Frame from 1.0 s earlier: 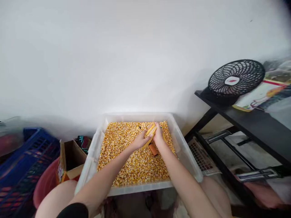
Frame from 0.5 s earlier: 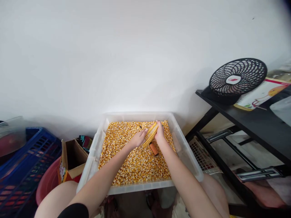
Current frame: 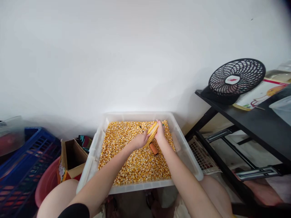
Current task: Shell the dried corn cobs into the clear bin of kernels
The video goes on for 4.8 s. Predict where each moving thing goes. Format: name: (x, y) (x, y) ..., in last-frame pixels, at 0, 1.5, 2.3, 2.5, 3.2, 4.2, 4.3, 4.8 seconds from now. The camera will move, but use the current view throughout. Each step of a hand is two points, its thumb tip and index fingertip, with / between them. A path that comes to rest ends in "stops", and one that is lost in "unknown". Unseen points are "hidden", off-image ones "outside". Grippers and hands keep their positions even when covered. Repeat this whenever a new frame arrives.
yellow dried corn cob: (151, 134) (154, 132) (154, 132) (157, 130) (148, 132) (127, 137) (127, 139) (128, 134)
left hand: (150, 135)/(148, 134) (152, 131)/(153, 133) (152, 134)/(154, 129) (152, 136)/(153, 127) (153, 136)/(152, 130) (136, 125)/(132, 124) (136, 126)/(132, 126) (137, 124)/(134, 121)

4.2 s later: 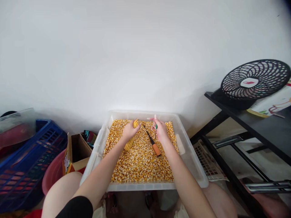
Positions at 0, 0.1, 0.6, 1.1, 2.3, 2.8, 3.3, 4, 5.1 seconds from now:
yellow dried corn cob: (131, 136) (131, 137) (132, 132) (130, 135) (134, 137) (135, 140) stops
small green-handled pick tool: hidden (154, 127) (150, 123) (143, 123) (151, 128) (159, 139) (160, 137) (160, 139) (160, 137)
left hand: (140, 124)/(136, 123) (140, 125)/(137, 125) (141, 123)/(139, 120) (137, 118)/(138, 126) (145, 123)/(143, 132) (156, 138)/(149, 144) (155, 132)/(147, 141) (157, 138)/(149, 144) (155, 134)/(148, 141)

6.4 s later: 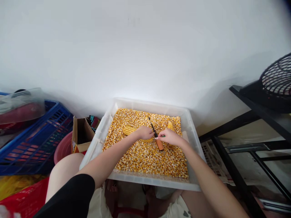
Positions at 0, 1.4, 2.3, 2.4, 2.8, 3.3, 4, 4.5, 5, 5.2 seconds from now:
small green-handled pick tool: (161, 136) (158, 139) (156, 139) (156, 139) (155, 143) (157, 138) (155, 140) (156, 140) (156, 132) (157, 134)
right hand: (157, 138)/(160, 141) (155, 140)/(159, 143) (156, 140)/(159, 140) (156, 141)/(159, 141) (155, 146)/(158, 146) (157, 139)/(160, 141) (158, 146)/(157, 147) (158, 142)/(159, 144) (157, 136)/(160, 137) (158, 137)/(160, 138)

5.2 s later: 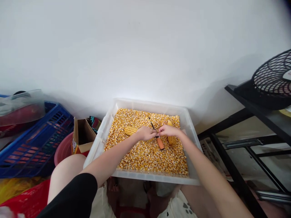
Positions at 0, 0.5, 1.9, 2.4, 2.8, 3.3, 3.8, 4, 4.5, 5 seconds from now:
small green-handled pick tool: (158, 133) (161, 132) (159, 135) (159, 136) (158, 137) (157, 137) (156, 138) (155, 140) (151, 146) (155, 140)
right hand: (158, 135)/(161, 137) (162, 133)/(164, 134) (159, 137)/(161, 137) (158, 137)/(161, 138) (158, 138)/(161, 139) (158, 139)/(161, 139) (157, 140)/(159, 141) (155, 142)/(158, 143) (152, 150)/(155, 149) (156, 142)/(158, 142)

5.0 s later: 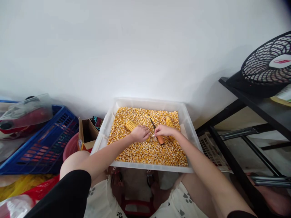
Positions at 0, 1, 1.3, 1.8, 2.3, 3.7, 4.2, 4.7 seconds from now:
yellow dried corn cob: (135, 130) (135, 127) (135, 127) (135, 127) (134, 129) (143, 120) (146, 121) (146, 122)
small green-handled pick tool: (154, 135) (154, 136) (153, 134) (154, 134) (156, 124) hidden hidden hidden
left hand: (150, 135)/(147, 135) (150, 135)/(147, 135) (150, 135)/(147, 135) (151, 137)/(148, 135) (152, 139)/(147, 135) (133, 104)/(138, 107) (134, 104)/(140, 107) (136, 107)/(139, 109)
right hand: (154, 136)/(157, 137) (152, 137)/(155, 139) (153, 136)/(156, 136) (155, 136)/(158, 136) (154, 126)/(156, 128) (143, 128)/(142, 121) (148, 128)/(144, 125) (148, 128)/(145, 124)

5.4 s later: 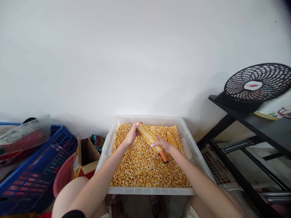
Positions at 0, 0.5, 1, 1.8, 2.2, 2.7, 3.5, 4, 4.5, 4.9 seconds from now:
right hand: (153, 146)/(148, 141) (152, 146)/(149, 141) (150, 146)/(147, 138) (151, 146)/(149, 134) (150, 144)/(149, 133) (152, 143)/(150, 131) (151, 143)/(150, 132) (151, 144)/(149, 131) stops

